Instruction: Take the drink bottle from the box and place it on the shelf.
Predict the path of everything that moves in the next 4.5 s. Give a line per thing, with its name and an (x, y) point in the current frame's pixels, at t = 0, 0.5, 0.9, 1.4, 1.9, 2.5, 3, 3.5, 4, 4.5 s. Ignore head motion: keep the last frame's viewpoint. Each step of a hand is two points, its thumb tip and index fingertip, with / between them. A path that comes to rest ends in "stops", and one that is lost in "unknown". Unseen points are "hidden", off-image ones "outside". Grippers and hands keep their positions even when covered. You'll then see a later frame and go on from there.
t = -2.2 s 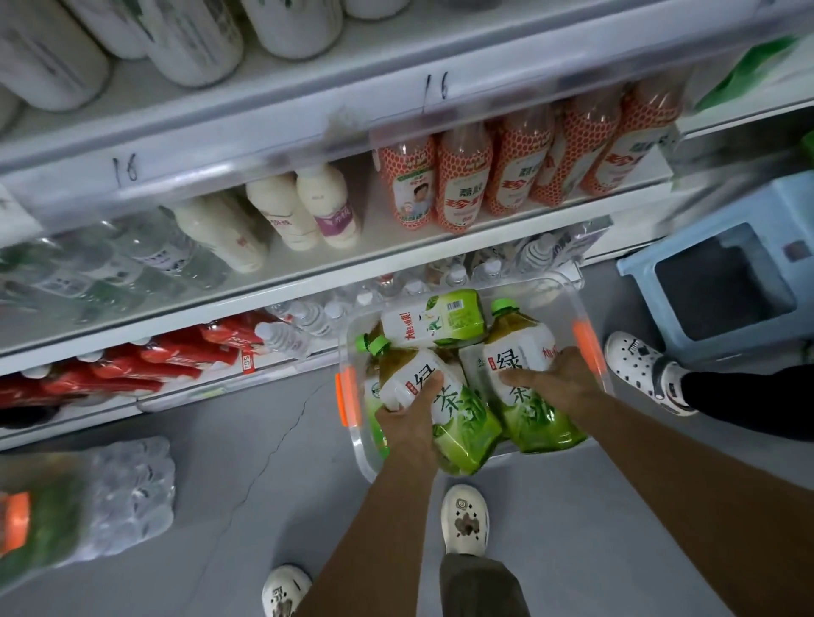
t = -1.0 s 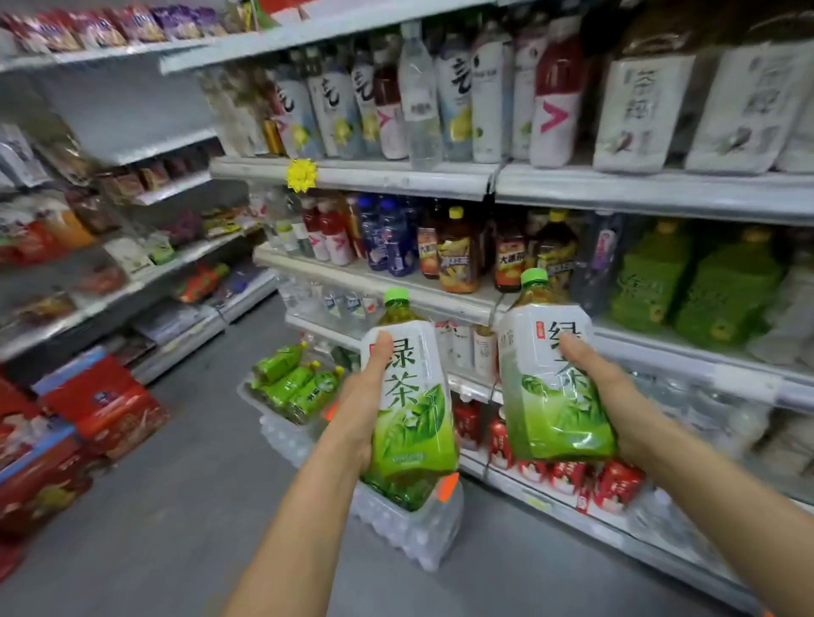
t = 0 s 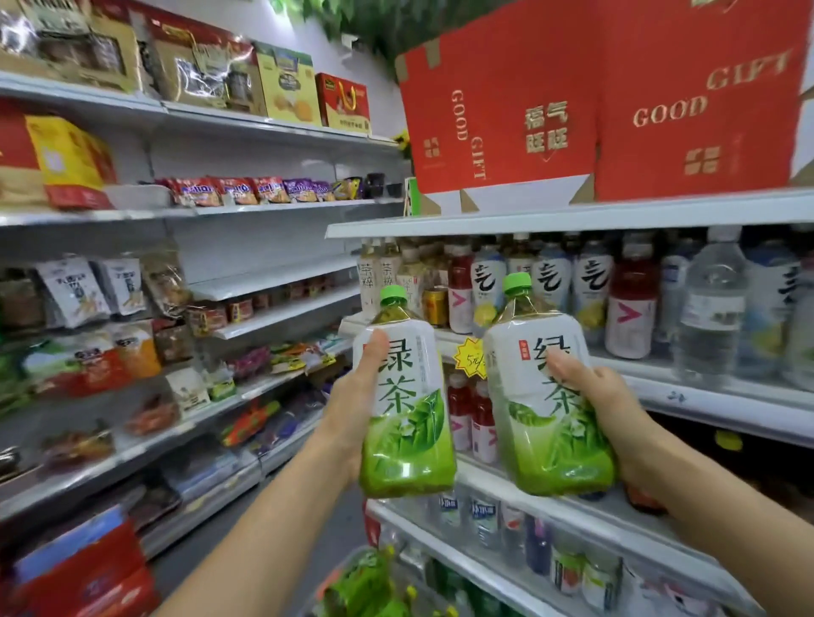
green tea bottle with white label: (403, 397) (320, 271) (312, 225) (345, 174) (385, 177) (397, 177) (405, 177) (408, 177) (413, 177) (389, 173)
green tea bottle with white label: (544, 392) (394, 229) (394, 158) (419, 168) (422, 169) (418, 168) (419, 168) (434, 172) (434, 172) (416, 171)
left hand: (392, 335)/(415, 367) (306, 230)/(339, 251) (293, 191)/(326, 210) (325, 146)/(344, 163) (375, 154)/(382, 169) (397, 203)/(407, 189) (405, 202)/(411, 190) (412, 208)/(411, 193) (415, 207)/(409, 194) (403, 200)/(399, 187)
right hand: (547, 360)/(523, 377) (379, 211)/(399, 221) (380, 144)/(412, 147) (408, 158)/(434, 156) (413, 165)/(444, 159) (403, 183)/(442, 158) (404, 186)/(448, 167) (427, 190)/(444, 184) (434, 193)/(448, 184) (427, 199)/(444, 175)

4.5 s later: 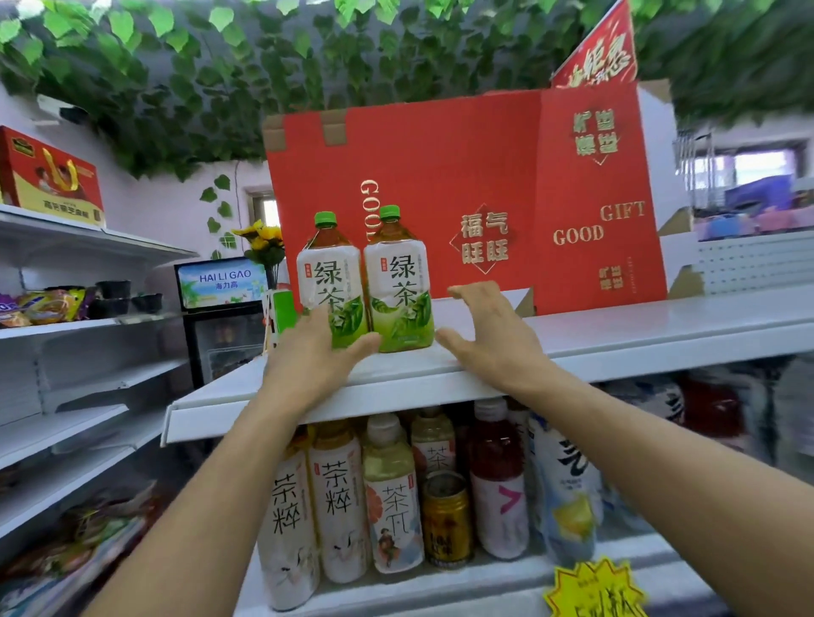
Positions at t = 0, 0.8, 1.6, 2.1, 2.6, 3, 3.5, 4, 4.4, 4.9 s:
left hand: (381, 332)/(339, 307) outside outside outside outside outside outside outside outside outside
right hand: (436, 328)/(449, 287) outside outside outside outside outside outside outside outside outside

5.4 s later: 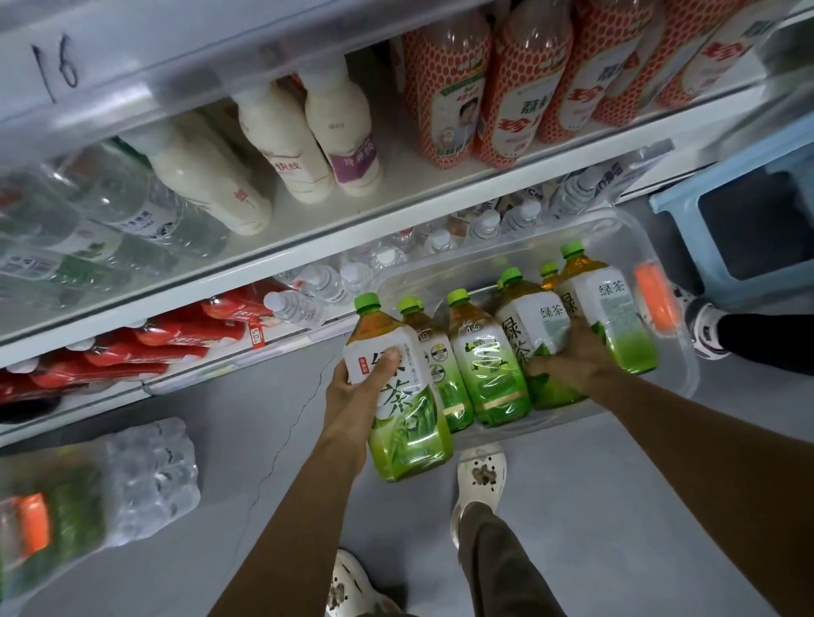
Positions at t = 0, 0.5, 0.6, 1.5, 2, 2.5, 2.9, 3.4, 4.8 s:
green tea bottle with white label: (397, 392) (395, 410) (392, 415) hidden hidden hidden hidden hidden hidden
green tea bottle with white label: (537, 340) (537, 350) (523, 352) hidden hidden hidden hidden hidden hidden
left hand: (402, 359)/(381, 356) (404, 369)/(382, 367) (407, 389)/(379, 370) unknown
right hand: (527, 375)/(560, 334) (531, 378)/(530, 343) (524, 384)/(509, 352) unknown

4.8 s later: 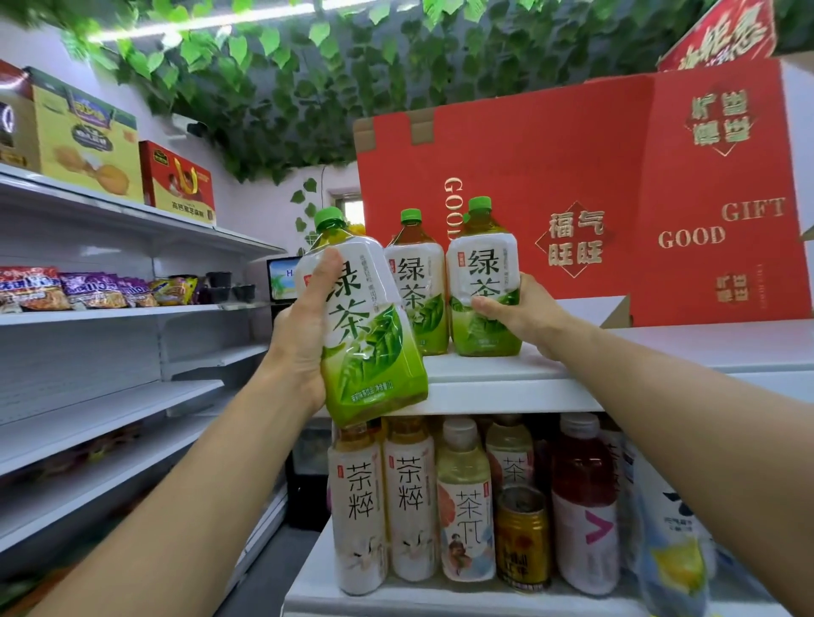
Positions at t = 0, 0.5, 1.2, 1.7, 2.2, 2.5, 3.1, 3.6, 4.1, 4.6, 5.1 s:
green tea bottle with white label: (362, 321) (378, 270) (395, 287) (394, 286) (401, 285) stops
left hand: (346, 259)/(368, 278) (391, 224)/(366, 237) (432, 317)/(380, 291) (431, 312)/(380, 290) (552, 431)/(507, 382) outside unknown
right hand: (466, 304)/(483, 287) (465, 300)/(497, 282) (465, 326)/(498, 286) (470, 322)/(506, 288) (653, 452)/(646, 394) outside unknown

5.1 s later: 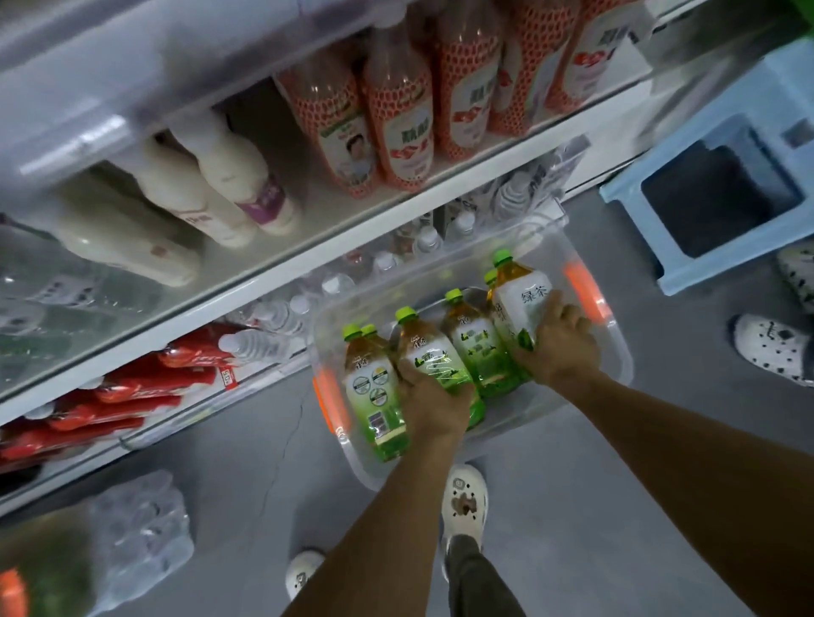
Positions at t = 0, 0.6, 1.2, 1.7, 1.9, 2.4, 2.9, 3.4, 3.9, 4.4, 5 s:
green tea bottle with white label: (530, 309) (535, 317) (527, 352) (239, 601) outside hidden hidden hidden hidden hidden hidden
green tea bottle with green label: (436, 366) (447, 371) (445, 408) outside outside hidden hidden hidden hidden hidden hidden
left hand: (472, 381)/(397, 359) (473, 374)/(398, 353) (446, 424)/(424, 382) outside/(87, 614) outside unknown
right hand: (508, 343)/(562, 292) (515, 353)/(560, 307) (521, 394)/(517, 351) outside/(221, 571) outside unknown

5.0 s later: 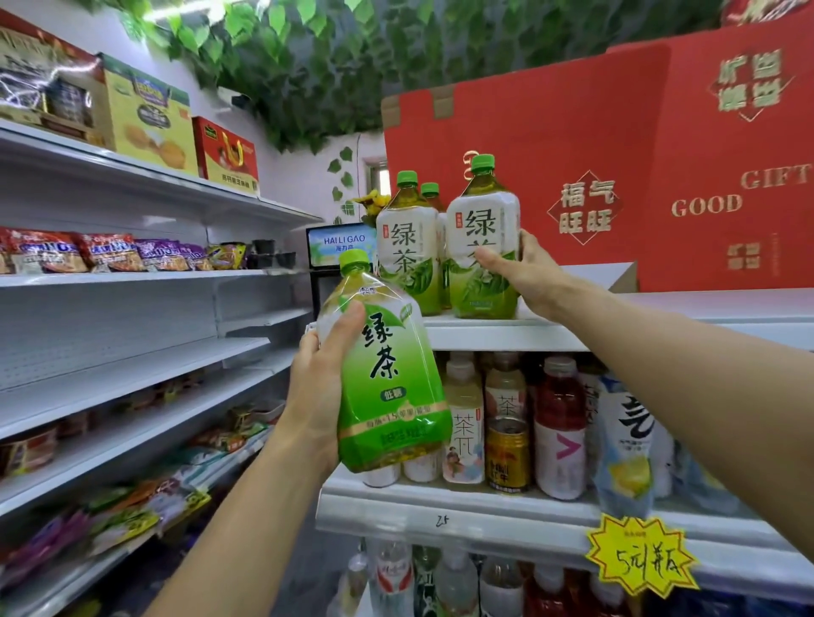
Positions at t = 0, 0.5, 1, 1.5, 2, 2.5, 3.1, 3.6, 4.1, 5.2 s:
green tea bottle with green label: (382, 365) (437, 335) (593, 228) (605, 237) (582, 242) (586, 249) (586, 249) hidden hidden hidden
left hand: (364, 312)/(361, 318) (428, 283)/(410, 286) (571, 201)/(562, 197) (596, 288)/(578, 242) (574, 296)/(555, 257) (594, 273)/(587, 240) outside unknown
right hand: (473, 254)/(495, 236) (475, 263)/(487, 242) (584, 292)/(620, 226) (587, 274)/(611, 247) (568, 275)/(584, 264) (639, 263)/(644, 242) outside unknown

